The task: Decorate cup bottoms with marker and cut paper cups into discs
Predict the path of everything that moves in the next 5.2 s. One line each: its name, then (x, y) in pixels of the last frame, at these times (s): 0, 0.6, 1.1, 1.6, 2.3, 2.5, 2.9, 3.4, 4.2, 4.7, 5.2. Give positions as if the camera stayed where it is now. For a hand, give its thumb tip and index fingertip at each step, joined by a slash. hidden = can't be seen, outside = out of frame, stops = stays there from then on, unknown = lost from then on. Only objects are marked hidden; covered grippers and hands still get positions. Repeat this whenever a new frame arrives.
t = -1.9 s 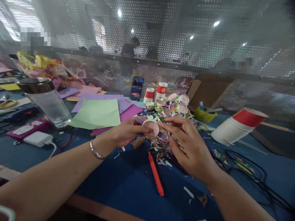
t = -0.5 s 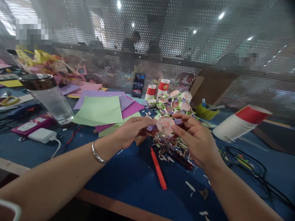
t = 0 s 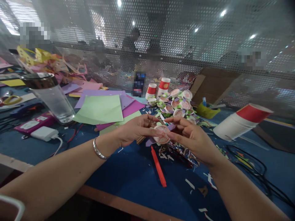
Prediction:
decorated paper disc with purple strap: (162, 134) (161, 135) (162, 133) (162, 131) (161, 129) (161, 129) (162, 128) (164, 128) (154, 119) stops
left hand: (164, 132)/(160, 121) (166, 136)/(159, 137) (167, 139)/(162, 137) (165, 136)/(159, 137) (163, 137)/(158, 134) (162, 137)/(158, 133) (166, 131)/(157, 131) (167, 129)/(156, 123) (158, 121)/(154, 120) stops
right hand: (167, 131)/(163, 122) (167, 133)/(164, 123) (168, 134)/(162, 128) (169, 133)/(165, 129) (171, 130)/(168, 127) (171, 132)/(167, 129) (175, 129)/(171, 127) (169, 126)/(169, 120) (163, 132)/(162, 132) (162, 130)/(164, 139) (163, 130)/(166, 139)

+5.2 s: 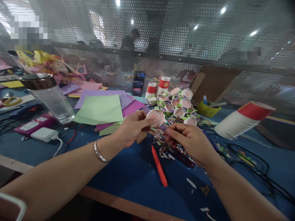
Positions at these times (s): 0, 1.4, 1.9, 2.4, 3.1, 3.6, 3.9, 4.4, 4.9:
stack of small red and white paper cups: (164, 85) (164, 85) (164, 85) (162, 86) (165, 76) (162, 82) (162, 85) (164, 80) (162, 75)
left hand: (159, 119)/(155, 119) (170, 161)/(174, 159) (172, 161)/(177, 161) (169, 158)/(171, 155) (164, 143)/(168, 143) (164, 145)/(168, 144) (164, 146)/(167, 145) (164, 147)/(167, 145) (151, 114)/(151, 112)

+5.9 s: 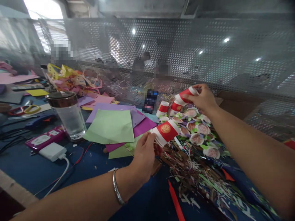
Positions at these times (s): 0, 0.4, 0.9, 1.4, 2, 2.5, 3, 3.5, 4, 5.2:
stack of small red and white paper cups: (185, 97) (179, 102) (181, 109) stops
red and white paper cup: (166, 131) (174, 135) (173, 135) (200, 164) (194, 175) (189, 193) (190, 190) (202, 184) (195, 166) (200, 186)
red and white paper cup: hidden hidden hidden hidden (179, 157) (176, 159) (148, 179) (155, 177) stops
left hand: (156, 133)/(158, 139) (162, 135)/(163, 143) (160, 136)/(164, 142) (177, 151)/(176, 166) (181, 149)/(168, 151) (180, 154)/(170, 146) (153, 169)/(148, 159) (223, 213)/(197, 153) (222, 175)/(197, 155) (212, 186)/(203, 182)
right hand: (182, 97)/(190, 90) (178, 101)/(183, 94) (179, 110)/(181, 111) (214, 155)/(211, 154) (207, 181)/(202, 165) (193, 215)/(191, 162) (191, 214)/(192, 167) (194, 215)/(213, 168) (213, 184)/(207, 179) (206, 216)/(209, 216)

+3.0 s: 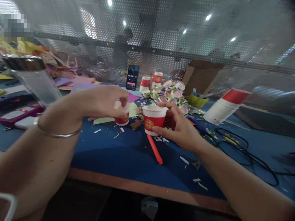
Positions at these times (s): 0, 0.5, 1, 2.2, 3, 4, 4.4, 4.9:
red and white paper cup: (154, 120) (160, 110) (153, 95) (159, 112) (159, 105) (162, 102) (161, 100) (161, 95)
red and white paper cup: (122, 115) (126, 110) stops
dark-handled scissors: (176, 139) (176, 139) (176, 139) (172, 135) hidden (177, 108) (169, 117) (167, 116)
left hand: (127, 112)/(123, 105) (169, 118)/(159, 94) (166, 90)/(157, 91) (164, 105)/(162, 111) (165, 111)/(157, 106) (152, 106)/(156, 109) (154, 105)/(158, 108) (152, 101)/(155, 105)
right hand: (153, 130)/(158, 108) (153, 128)/(168, 98) (170, 114)/(169, 114) (169, 140)/(172, 140) unknown

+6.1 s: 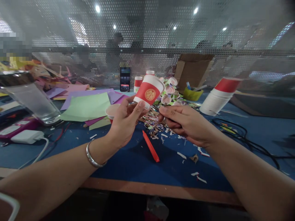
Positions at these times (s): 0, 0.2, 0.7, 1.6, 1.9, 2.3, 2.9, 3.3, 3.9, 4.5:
red and white paper cup: (149, 91) (149, 94) (157, 98) (151, 98) (151, 97) (152, 98) (153, 102) (155, 102) stops
left hand: (147, 101)/(141, 99) (146, 100)/(142, 104) (151, 104)/(149, 107) (148, 101)/(142, 104) (146, 99)/(141, 103) (146, 99)/(142, 108) (148, 101)/(142, 110) (152, 103)/(148, 111) (151, 103)/(149, 111) (152, 103)/(148, 108)

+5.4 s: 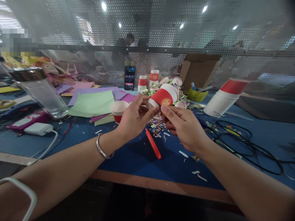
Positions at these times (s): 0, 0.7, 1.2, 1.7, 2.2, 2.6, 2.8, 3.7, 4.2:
dark-handled scissors: (162, 113) (162, 111) (160, 111) (160, 111) (160, 109) (160, 110) (161, 109) (160, 110) (159, 107)
left hand: (161, 108)/(155, 102) (155, 100)/(146, 100) (157, 106)/(149, 102) (156, 112)/(152, 102) (156, 101)/(149, 102) (160, 111)/(152, 101) (160, 111)/(151, 98) (160, 111)/(151, 103) (155, 103)/(147, 100)

